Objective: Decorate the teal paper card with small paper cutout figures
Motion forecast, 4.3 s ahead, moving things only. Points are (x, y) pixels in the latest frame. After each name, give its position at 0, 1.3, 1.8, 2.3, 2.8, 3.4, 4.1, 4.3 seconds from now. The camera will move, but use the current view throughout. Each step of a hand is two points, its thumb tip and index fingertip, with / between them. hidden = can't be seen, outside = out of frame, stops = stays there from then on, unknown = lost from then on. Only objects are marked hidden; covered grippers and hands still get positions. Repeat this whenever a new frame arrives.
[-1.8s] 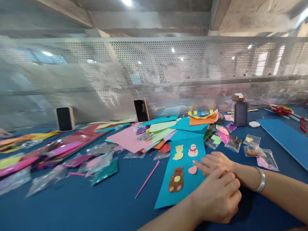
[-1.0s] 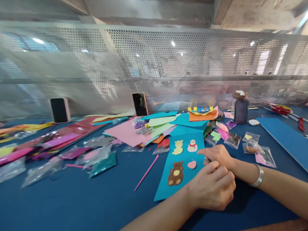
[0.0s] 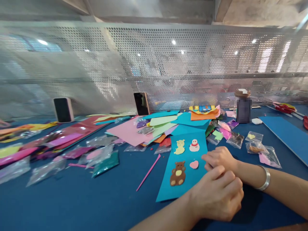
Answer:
left hand: (241, 193)/(235, 193) (230, 178)/(227, 178) (203, 162)/(202, 151) (206, 164)/(205, 163) (192, 152)/(193, 150) (194, 155)/(196, 153) (194, 152)/(193, 158) (190, 147)/(187, 153)
right hand: (207, 161)/(207, 164) (208, 162)/(208, 163) (201, 154)/(199, 143) (201, 165)/(192, 148) (212, 152)/(201, 146) (208, 165)/(207, 170) (210, 151)/(202, 148) (209, 154)/(203, 153)

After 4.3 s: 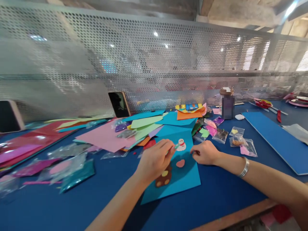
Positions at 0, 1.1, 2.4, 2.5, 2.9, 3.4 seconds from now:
left hand: (175, 148)/(173, 154) (179, 152)/(182, 151) (190, 162)/(194, 157) (194, 162)/(194, 162) (193, 163)/(192, 165) (194, 156)/(193, 155)
right hand: (196, 152)/(190, 151) (194, 155)/(190, 152) (186, 177)/(174, 156) (191, 171)/(176, 160) (191, 171)/(176, 160) (195, 162)/(177, 160)

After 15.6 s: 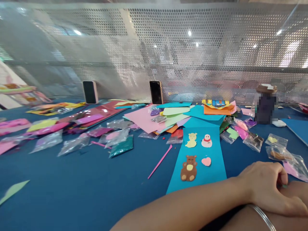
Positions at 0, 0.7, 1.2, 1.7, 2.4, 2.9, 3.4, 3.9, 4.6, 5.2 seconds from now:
left hand: (305, 212)/(286, 187) (302, 201)/(298, 185) (298, 200)/(279, 198) (221, 159)/(221, 161) (214, 177)/(213, 177) (217, 176)/(212, 179) (219, 176)/(211, 182) (220, 174)/(211, 182) (220, 175)/(217, 177) (220, 174)/(217, 177)

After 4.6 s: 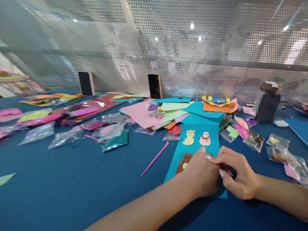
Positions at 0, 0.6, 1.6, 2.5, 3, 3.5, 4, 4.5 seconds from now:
left hand: (218, 175)/(214, 177) (218, 175)/(215, 178) (219, 175)/(212, 180) (218, 175)/(216, 178) (217, 175)/(211, 181) (216, 177)/(212, 181) (216, 176)/(211, 179) (214, 175)/(208, 180)
right hand: (222, 174)/(211, 168) (215, 180)/(207, 162) (219, 173)/(205, 160) (223, 170)/(207, 161) outside/(229, 219) (208, 229)/(222, 212) (212, 218)/(221, 211) (216, 210)/(223, 215)

